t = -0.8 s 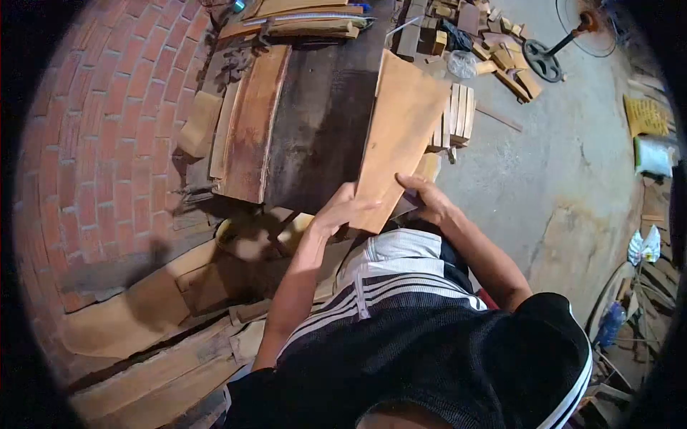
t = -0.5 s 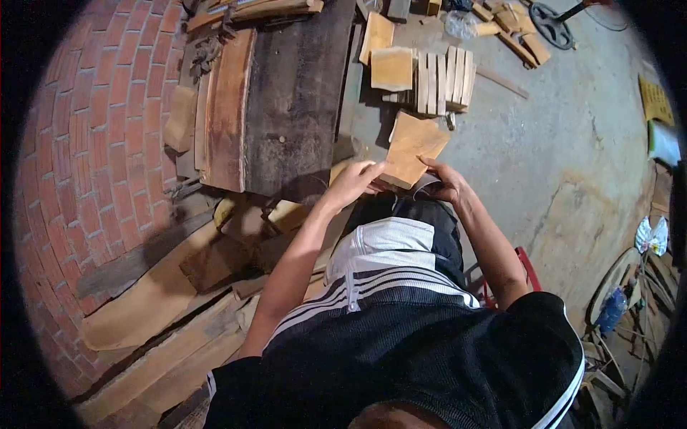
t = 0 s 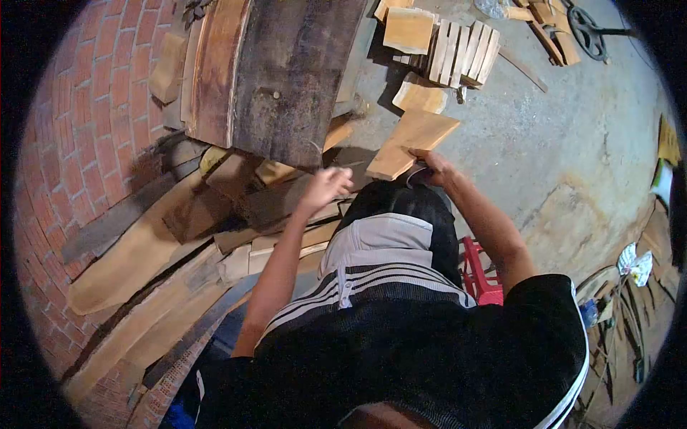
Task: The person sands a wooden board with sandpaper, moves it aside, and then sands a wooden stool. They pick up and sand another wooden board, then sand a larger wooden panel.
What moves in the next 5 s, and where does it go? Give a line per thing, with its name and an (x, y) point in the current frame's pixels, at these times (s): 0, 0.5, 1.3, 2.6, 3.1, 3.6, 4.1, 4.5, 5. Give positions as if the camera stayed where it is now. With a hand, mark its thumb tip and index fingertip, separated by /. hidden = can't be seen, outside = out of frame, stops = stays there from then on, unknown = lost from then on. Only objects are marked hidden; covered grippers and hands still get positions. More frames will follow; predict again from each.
small light wooden board: (411, 143) (351, 166) (312, 168) (301, 156) stops
dark sandpaper sheet: (416, 174) (388, 187) (255, 124) (246, 132) (257, 118) (378, 216) (331, 284) (367, 307) (370, 307)
left hand: (347, 171)/(349, 178) (346, 197)/(340, 186) (309, 177)/(304, 172) (354, 187)/(357, 184) (314, 251)/(314, 248) (338, 271)/(339, 264) (277, 273)/(276, 270) (258, 266)/(248, 263) (294, 280)/(284, 273)
right hand: (410, 148)/(405, 154) (380, 183)/(384, 179) (262, 143)/(253, 131) (257, 149)/(248, 134) (269, 139)/(252, 130) (385, 229)/(374, 215) (333, 289)/(332, 282) (366, 310)/(367, 303) (367, 310)/(370, 304)

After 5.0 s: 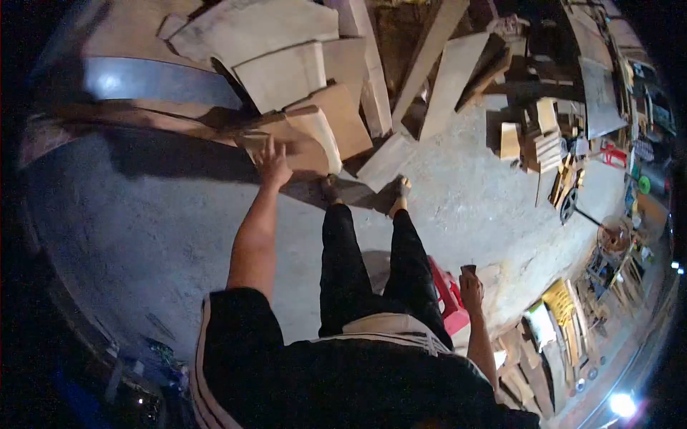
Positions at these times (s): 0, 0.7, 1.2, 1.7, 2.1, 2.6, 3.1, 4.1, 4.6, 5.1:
dark sandpaper sheet: (469, 271) (463, 273) (466, 276) (472, 270) (523, 274) (549, 278) (613, 199) (623, 123) (641, 119) hidden
large rounded wooden panel: (290, 154) (284, 181) (297, 205) (373, 187) (487, 196) (525, 199) (585, 111) (580, 71) (590, 82) (616, 84)
left hand: (284, 159)/(281, 133) (264, 180)/(261, 168) (294, 217)/(284, 210) (406, 273)/(401, 246) (581, 299)/(579, 269) (591, 261)/(584, 243) (644, 159)/(635, 144) (627, 146)/(629, 143) (627, 142)/(632, 135) (647, 137)/(645, 121)
right hand: (461, 275)/(461, 268) (457, 277)/(457, 271) (458, 282)/(459, 273) (464, 272)/(468, 265) (547, 262)/(531, 247) (565, 267)/(559, 254) (625, 184)/(617, 178) (628, 112)/(619, 101) (642, 121)/(635, 120) unknown

